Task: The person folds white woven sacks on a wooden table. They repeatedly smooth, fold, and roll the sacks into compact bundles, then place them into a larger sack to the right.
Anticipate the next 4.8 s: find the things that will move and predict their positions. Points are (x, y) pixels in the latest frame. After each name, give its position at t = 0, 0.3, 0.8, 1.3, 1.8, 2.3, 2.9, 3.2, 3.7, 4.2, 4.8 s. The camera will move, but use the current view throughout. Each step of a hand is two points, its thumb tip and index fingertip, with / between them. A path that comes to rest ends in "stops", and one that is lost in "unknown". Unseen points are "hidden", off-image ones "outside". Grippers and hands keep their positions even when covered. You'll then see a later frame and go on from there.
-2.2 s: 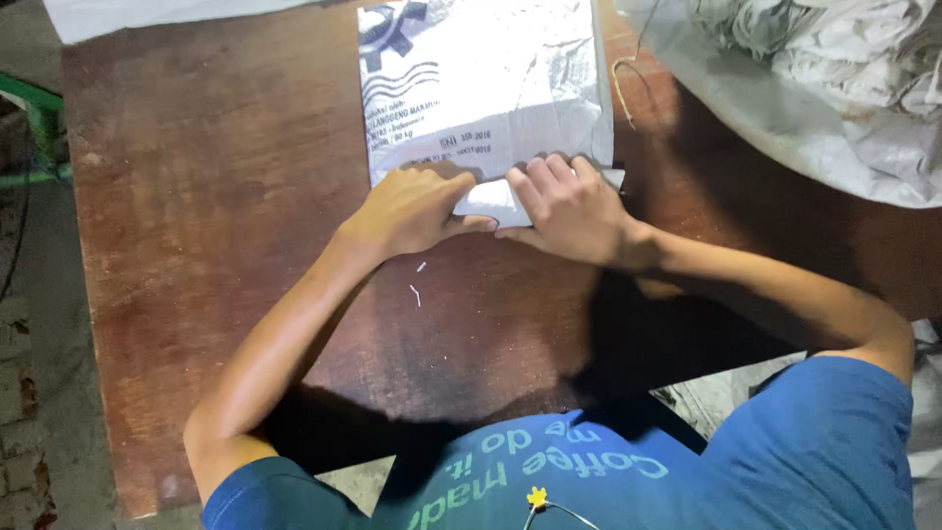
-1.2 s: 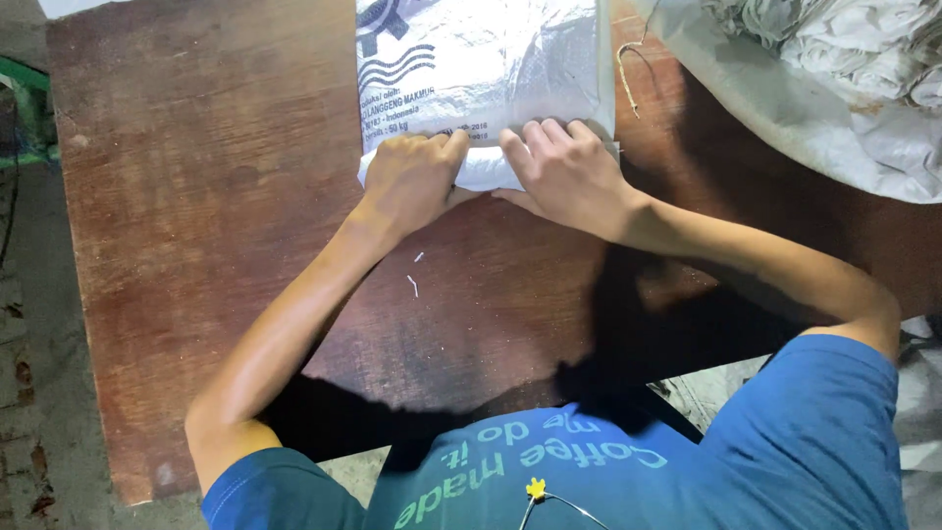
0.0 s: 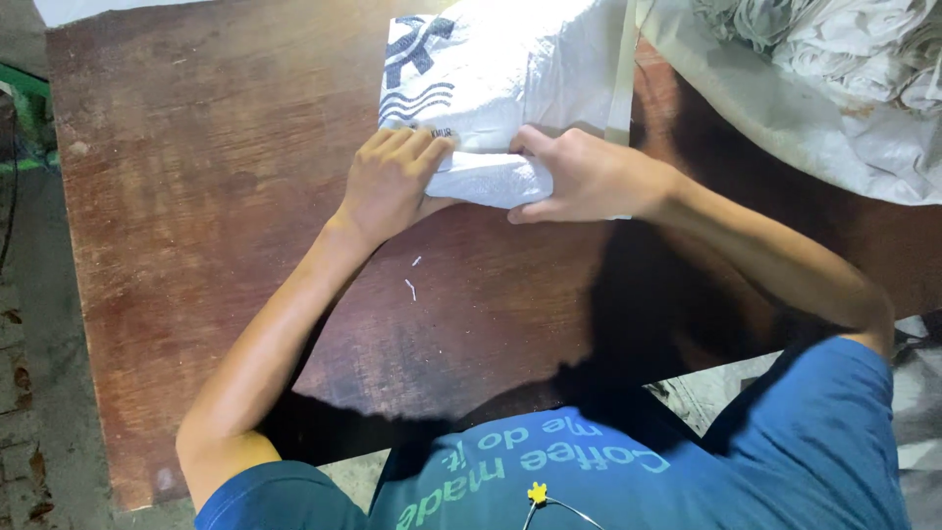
white woven sack with blue print: (503, 115) (503, 107) (509, 118) (509, 113) (514, 117) (508, 133) (512, 126) (515, 132) (521, 128) (506, 112) (515, 114)
left hand: (464, 200)/(449, 143) (470, 194)/(443, 132) (465, 205)/(442, 138) (456, 196)/(463, 142) (469, 204)/(456, 145) (490, 206)/(477, 137) (489, 185)/(488, 130) (494, 193)/(493, 110) (501, 173)/(493, 108) (496, 164)/(486, 98) (504, 152)/(483, 91)
right hand: (514, 217)/(514, 153) (524, 197)/(526, 119) (534, 209)/(519, 174) (536, 206)/(530, 157) (542, 203)/(537, 157) (536, 210)/(528, 161) (541, 183)/(539, 112) (545, 179)/(536, 123) (540, 178)/(535, 114) (539, 180)/(524, 61) (555, 147)/(530, 81)

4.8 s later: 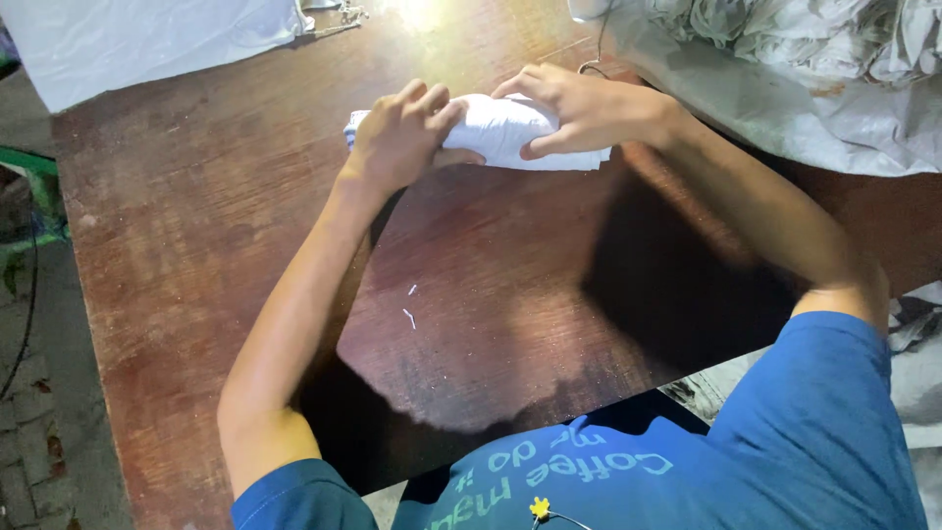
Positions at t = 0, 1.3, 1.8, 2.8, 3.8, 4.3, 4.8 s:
white woven sack with blue print: (486, 131) (495, 125) (598, 131) (731, 73) (734, 66) (743, 64) (760, 72)
left hand: (479, 168)/(453, 111) (478, 173)/(476, 90) (543, 69)/(534, 30) (640, 80)/(640, 68) (714, 75)/(698, 3) (711, 95)/(733, 39) (630, 29)/outside
right hand: (527, 160)/(497, 99) (540, 165)/(527, 100) (647, 194)/(682, 144) (806, 125)/(811, 60) (770, 120)/(753, 83) (720, 111)/(740, 89) (622, 131)/(614, 76)

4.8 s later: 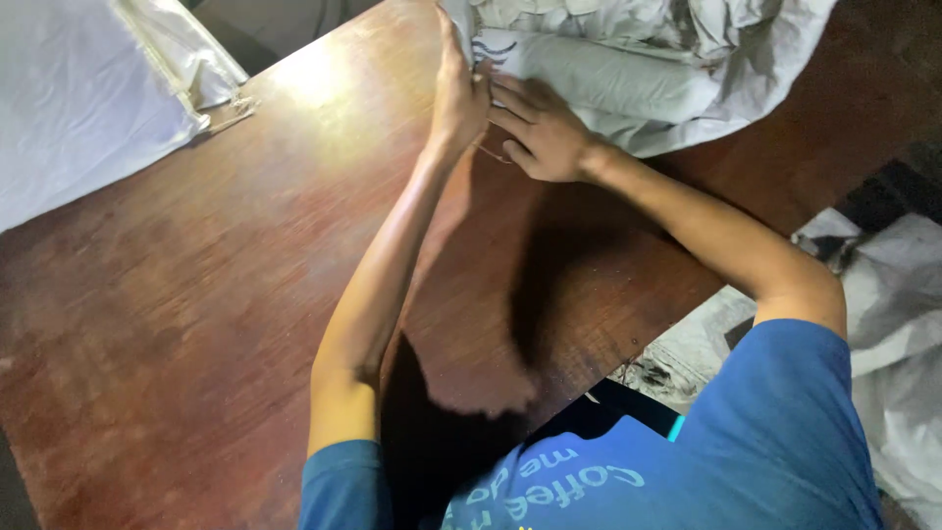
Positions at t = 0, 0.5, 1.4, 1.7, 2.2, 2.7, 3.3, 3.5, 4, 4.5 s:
plain white woven sack: (81, 103) (81, 103) (81, 103) outside outside (158, 297) (185, 282) (189, 278) (135, 203) (132, 209)
left hand: (484, 60)/(437, 1) (525, 51)/(505, 13) (180, 194)/(142, 178) (171, 195)/(143, 175) (141, 261)/(76, 234) (133, 342)/(168, 304) (174, 343)/(183, 306) (177, 338)/(184, 305) (175, 304)/(183, 308) (173, 303)/(127, 303)
right hand: (505, 148)/(481, 103) (525, 137)/(513, 83) (216, 161)/(150, 145) (158, 149)/(142, 129) (315, 194)/(292, 170) (490, 239)/(439, 215) (433, 169)/(395, 173) (438, 180)/(401, 178) (408, 130)/(423, 88) (411, 137)/(412, 124)

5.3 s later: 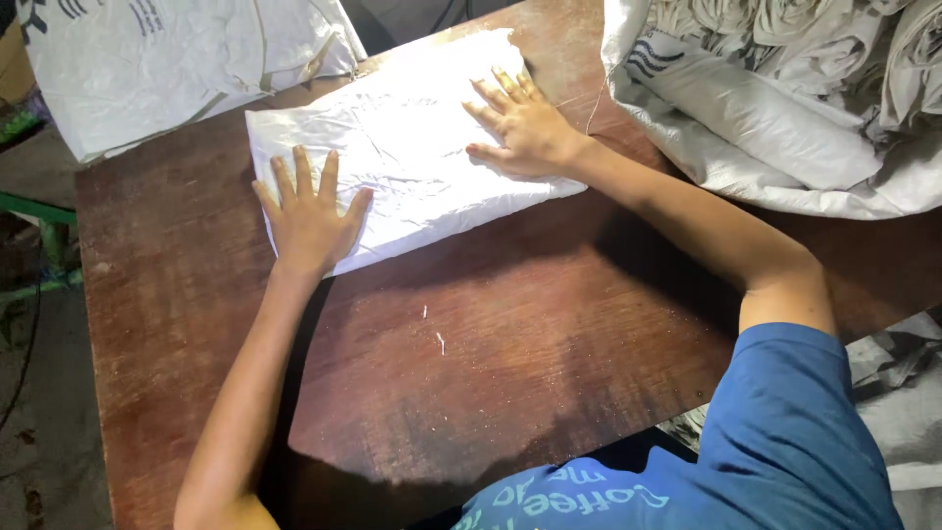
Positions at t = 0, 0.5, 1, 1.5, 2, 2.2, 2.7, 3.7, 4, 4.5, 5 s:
plain white woven sack: (412, 155) (431, 167) (448, 215) (456, 223) (453, 225) (454, 214) (455, 223) (450, 197) (445, 190) (457, 188) (453, 191)
left hand: (370, 191)/(330, 149) (378, 194)/(355, 140) (406, 221)/(371, 172) (413, 196)/(389, 140) (425, 174)/(402, 123) (459, 238)/(440, 172) (394, 277)/(405, 238) (430, 356)/(450, 319) (437, 336)/(437, 305) (453, 326)/(460, 281) (465, 321)/(463, 264)
right hand: (469, 150)/(466, 96) (488, 196)/(501, 140) (485, 206)/(473, 137) (498, 220)/(496, 162) (492, 252)/(486, 178) (473, 240)/(450, 168) (511, 241)/(480, 193) (538, 315)/(504, 295) (522, 312)/(493, 287) (500, 286)/(497, 272) (505, 294)/(481, 260)

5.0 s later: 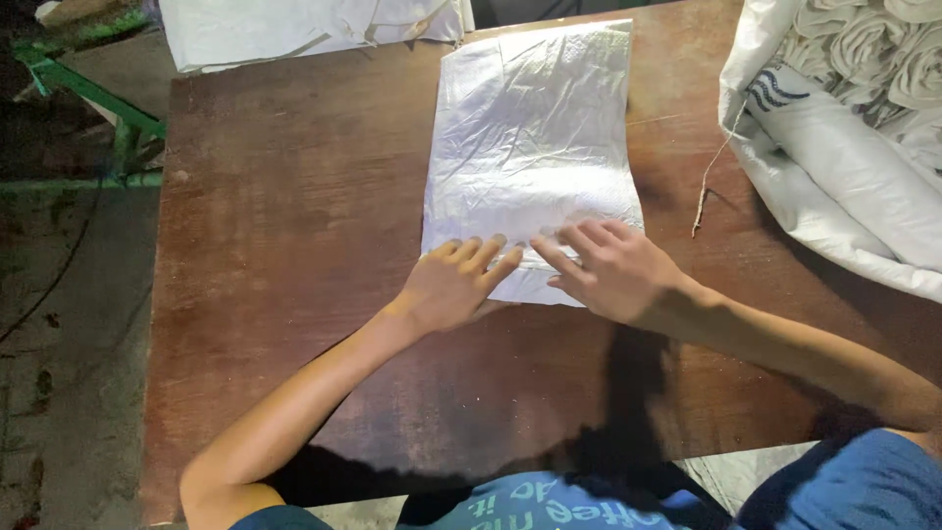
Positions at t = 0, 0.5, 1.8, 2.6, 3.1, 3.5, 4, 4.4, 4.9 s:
plain white woven sack: (530, 174) (529, 168) (528, 163) (526, 194) (523, 203) (524, 206) (531, 201) (525, 202) (518, 207)
left hand: (504, 305)/(516, 249) (496, 280)/(507, 252) (487, 272)/(505, 248) (516, 296)/(501, 246) (504, 315)/(494, 281) (488, 317)/(498, 286) (483, 268)/(484, 253) (475, 273)/(473, 272) (476, 292)/(473, 280)
right hand: (553, 287)/(537, 249) (545, 277)/(523, 246) (528, 297)/(530, 231) (532, 301)/(541, 257) (536, 317)/(538, 254) (560, 284)/(554, 277) (563, 300)/(541, 262) (567, 300)/(531, 259) (565, 305)/(525, 265)

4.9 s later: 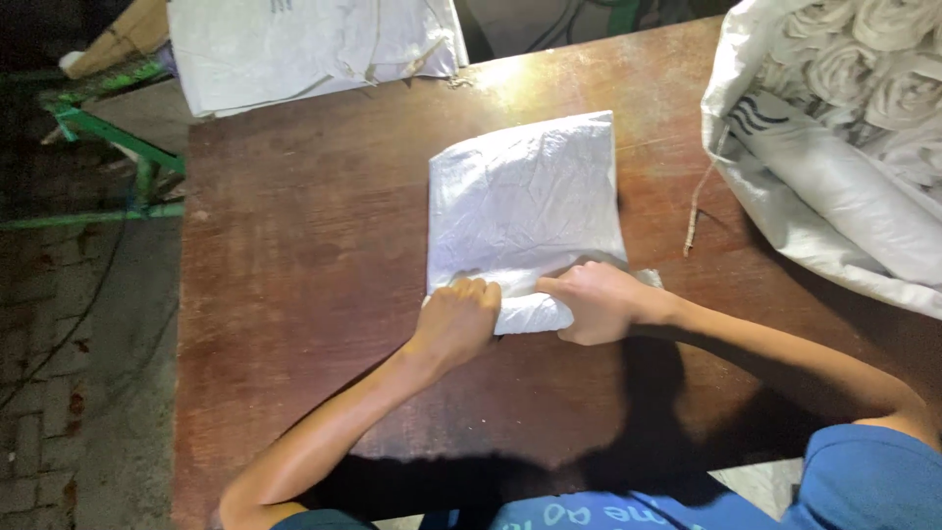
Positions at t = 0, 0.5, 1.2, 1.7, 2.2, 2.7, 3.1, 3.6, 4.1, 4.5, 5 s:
left hand: (487, 316)/(484, 306) (483, 317)/(481, 309) (484, 318)/(480, 306) (482, 307)/(480, 307) (482, 306)/(480, 306) (483, 308)/(481, 307) (484, 307)/(480, 306) (479, 307)/(479, 307) (480, 331)/(481, 305) (530, 323)/(509, 274) (521, 311)/(485, 275)
right hand: (574, 327)/(534, 289) (568, 329)/(547, 293) (565, 327)/(549, 294) (570, 326)/(556, 293) (570, 327)/(551, 291) (565, 328)/(555, 296) (567, 327)/(553, 293) (567, 324)/(554, 293) (534, 333)/(548, 288) (538, 322)/(566, 289) (523, 329)/(534, 264)

